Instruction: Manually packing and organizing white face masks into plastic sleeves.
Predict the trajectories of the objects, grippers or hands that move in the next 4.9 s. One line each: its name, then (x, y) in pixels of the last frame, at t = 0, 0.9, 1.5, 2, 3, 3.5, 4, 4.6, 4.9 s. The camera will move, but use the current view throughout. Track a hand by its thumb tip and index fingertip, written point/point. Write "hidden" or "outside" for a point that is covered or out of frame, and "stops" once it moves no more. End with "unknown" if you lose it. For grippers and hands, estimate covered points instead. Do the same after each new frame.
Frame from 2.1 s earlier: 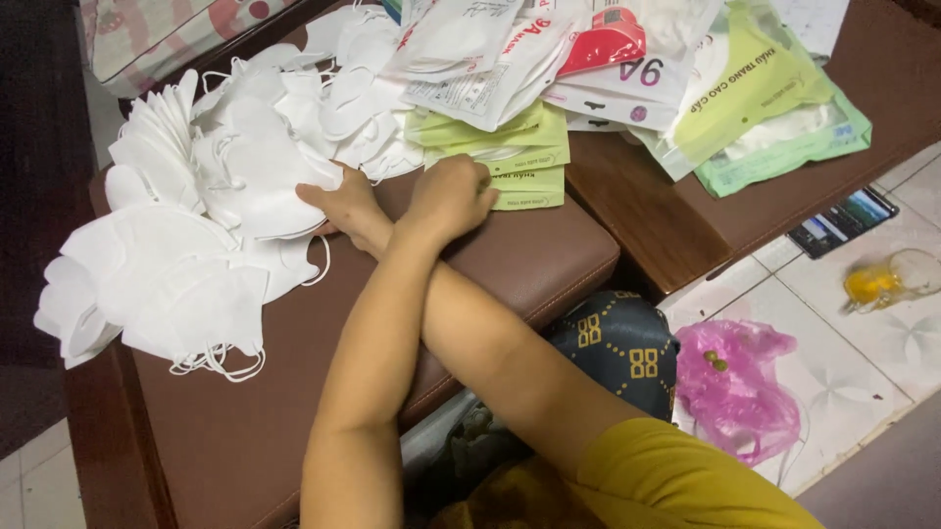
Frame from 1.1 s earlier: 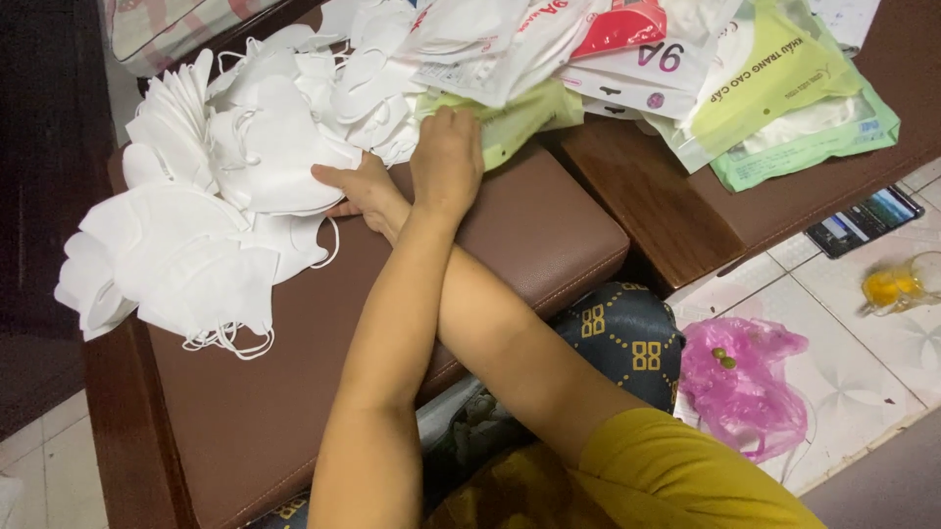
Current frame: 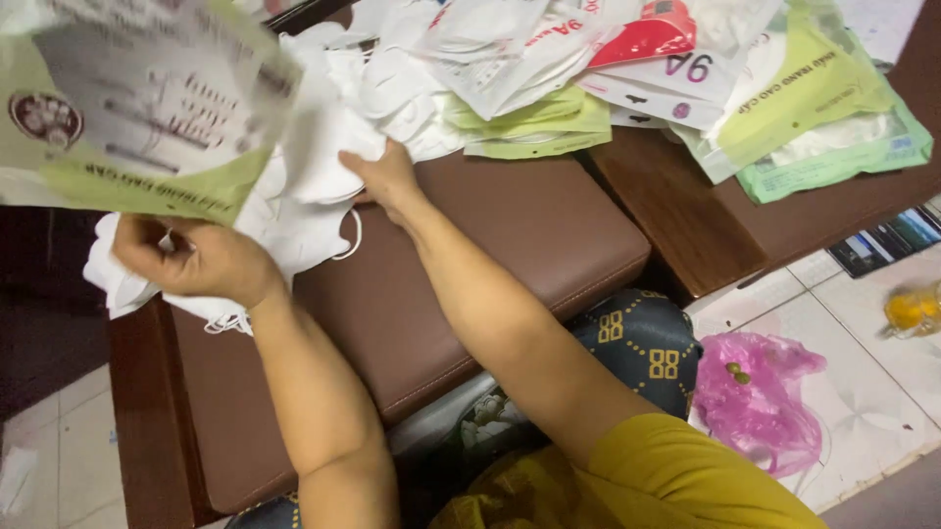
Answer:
light green plastic mask sleeve: (140, 103) (194, 234) (192, 210) (225, 185) (258, 126) (298, 131) (282, 167) (305, 163) (412, 45)
stack of white face masks: (316, 147) (301, 197) (311, 213) (305, 199) (260, 123) (289, 121) (266, 177) (289, 162) (401, 25)
left hand: (157, 214)/(148, 208) (242, 223)/(241, 221) (240, 218)/(232, 209) (280, 211)/(275, 197) (293, 185)/(227, 176) (298, 192)/(298, 195) (308, 196)/(284, 161) (311, 210)/(297, 188) (280, 203)/(286, 214)
right hand: (340, 155)/(352, 142) (325, 199)/(329, 177) (336, 212)/(335, 199) (309, 190)/(320, 171) (310, 179)/(313, 155) (323, 149)/(326, 131) (305, 183)/(313, 188) (319, 170)/(319, 156) (408, 82)/(411, 114)

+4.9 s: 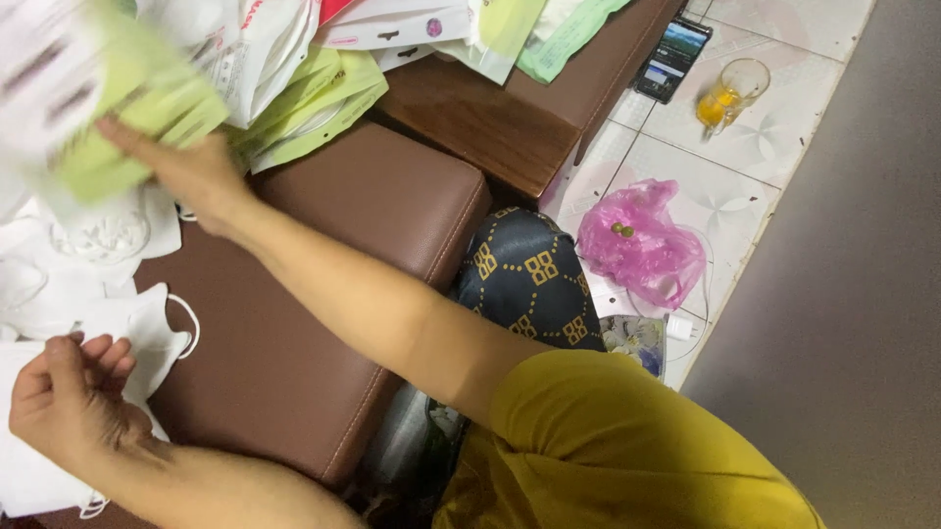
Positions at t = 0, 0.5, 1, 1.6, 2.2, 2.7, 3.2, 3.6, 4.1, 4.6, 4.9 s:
stack of white face masks: hidden hidden (127, 329) (67, 305) outside (67, 324) (129, 312) (118, 301) (116, 298) (95, 305) (108, 325)
left hand: (59, 335)/(77, 340) (6, 372)/(4, 374) outside (32, 344)/outside outside (5, 412)/outside (35, 352)/outside (74, 427)/(18, 455) (64, 438)/(50, 427) outside outside
right hand: (104, 131)/(142, 163) (115, 232)/(111, 219) (153, 311)/(136, 276) (89, 278)/(103, 272) (138, 363)/(127, 349) (75, 282)/(84, 275) (99, 311)/(87, 284) (92, 285)/(94, 260) (93, 282)/(91, 259) (63, 284)/(56, 264) (68, 307)/(67, 286)

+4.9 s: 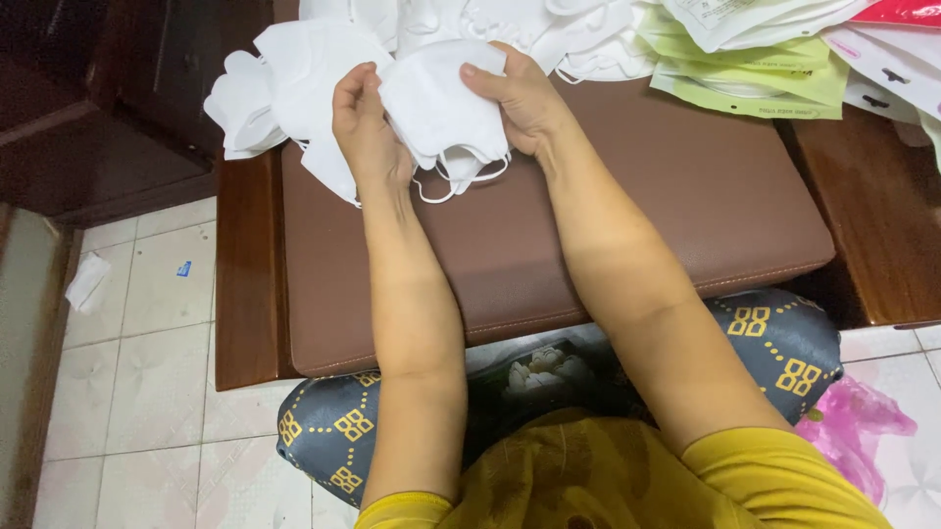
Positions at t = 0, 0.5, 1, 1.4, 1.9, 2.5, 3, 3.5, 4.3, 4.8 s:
stack of white face masks: (444, 103) (477, 51) (495, 45) (545, 27) (453, 71) (477, 68) (447, 89) (476, 48) (448, 88) (529, 33)
left hand: (369, 78)/(370, 71) (456, 127)/(446, 106) (478, 147)/(465, 84) (421, 107)/(424, 94) (366, 59)/(421, 40) (333, 143)/(292, 140) (345, 101)/(343, 96) (365, 125)/(349, 132) (356, 61)/(407, 47) (442, 132)/(428, 124)
right hand: (462, 71)/(462, 54) (512, 14)/(499, 11) (530, 0)/outside outside/(568, 10) (484, 33)/(496, 28) (493, 39)/(500, 25) (466, 63)/(456, 41) (511, 17)/outside (476, 45)/(480, 24) outside/(529, 3)

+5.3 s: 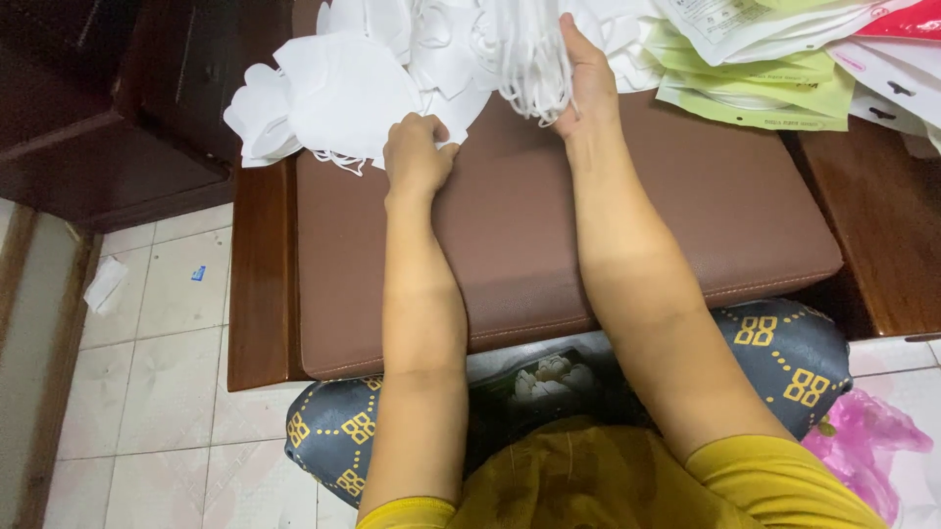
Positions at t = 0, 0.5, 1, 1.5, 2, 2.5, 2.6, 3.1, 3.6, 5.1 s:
stack of white face masks: (529, 51) (520, 62) (461, 153) (456, 102) (454, 124) (458, 108) (453, 106) (431, 101) (422, 86) (438, 86)
left hand: (450, 146)/(444, 142) (411, 115)/(418, 125) (414, 116)/(415, 122) (417, 120)/(370, 62) (429, 110)/(352, 73) (387, 65)/(406, 63) (396, 76)/(410, 64) (382, 72)/(383, 73) (359, 90)/(365, 76) (372, 65)/(379, 62)
right hand: (561, 13)/(534, 25) (544, 17)/(534, 20) (453, 128)/(446, 79) (471, 62)/(493, 30) (470, 140)/(462, 87) (446, 131)/(490, 83) (459, 124)/(481, 94) (431, 115)/(438, 72) (432, 104)/(436, 74) (462, 98)/(464, 75)

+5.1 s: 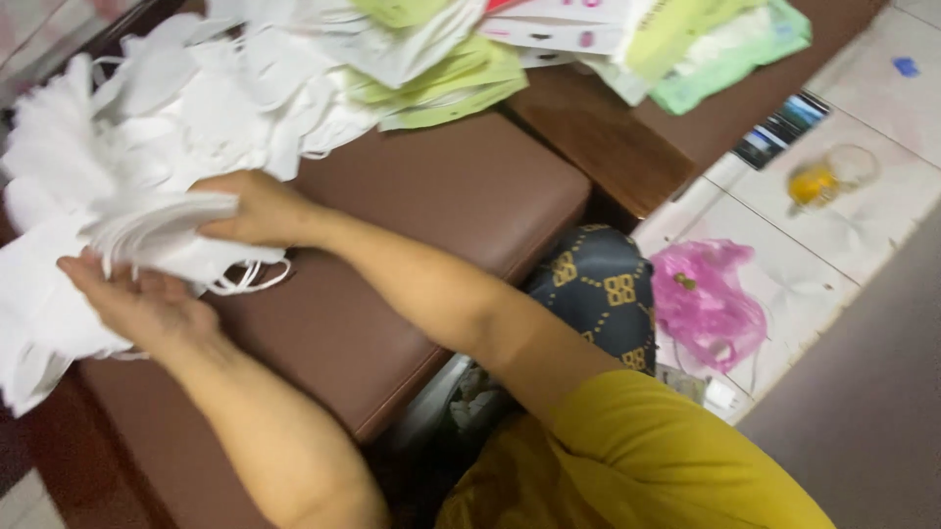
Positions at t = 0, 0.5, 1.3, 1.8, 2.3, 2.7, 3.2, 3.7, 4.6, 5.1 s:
stack of white face masks: (169, 235) (169, 237) (133, 246) (142, 252) (153, 256) (157, 255) (158, 257) (164, 256) (170, 260) (174, 258)
left hand: (71, 264)/(93, 246) (132, 235)/(114, 231) (66, 263)/(98, 240) (47, 270)/(113, 218) (58, 266)/(117, 223) (64, 261)/(124, 222) (60, 266)/(123, 220) (72, 261)/(116, 221) (79, 257)/(114, 222) (88, 253)/(122, 222)
right hand: (202, 231)/(190, 212) (180, 242)/(170, 199) (142, 226)/(140, 235) (149, 198)/(141, 199) (149, 200)/(154, 208) (154, 207)/(156, 209) (156, 205)/(123, 169) (158, 213)/(129, 198) (144, 218)/(132, 210) (139, 212)/(132, 216)

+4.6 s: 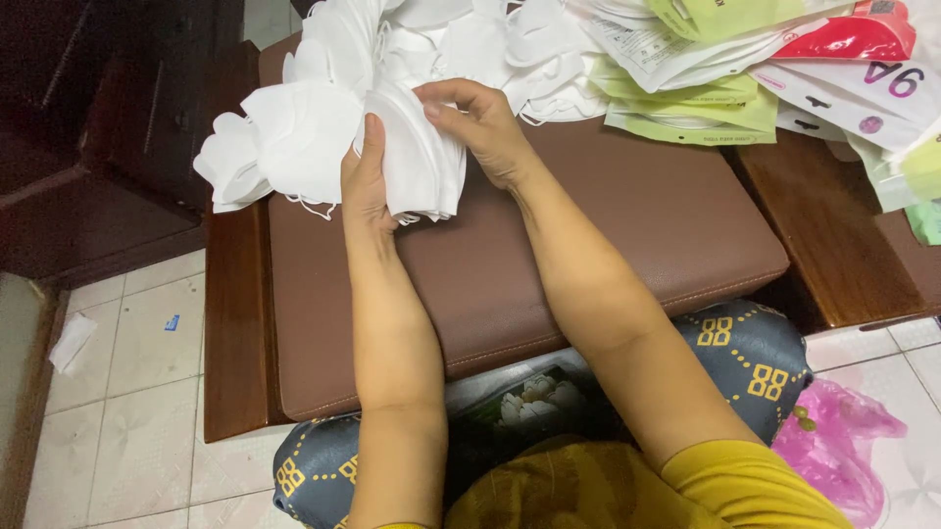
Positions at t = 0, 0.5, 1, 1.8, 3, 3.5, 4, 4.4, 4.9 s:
stack of white face masks: (415, 150) (418, 151) (417, 151) (469, 82) (495, 72) (465, 75) (508, 71) (505, 71) (498, 80)
left hand: (370, 116)/(384, 102) (374, 116)/(388, 105) (375, 116)/(389, 106) (301, 143)/(304, 153) (392, 102)/(390, 95) (464, 112)/(473, 99) (429, 146)/(416, 132) (433, 146)/(428, 147) (378, 138)/(372, 137)
right hand: (425, 108)/(416, 98) (427, 101)/(414, 102) (430, 115)/(416, 99) (482, 79)/(507, 53) (512, 65)/(535, 40) (500, 57)/(499, 48) (528, 49)/(552, 35) (524, 56)/(543, 39) (514, 58)/(537, 39)

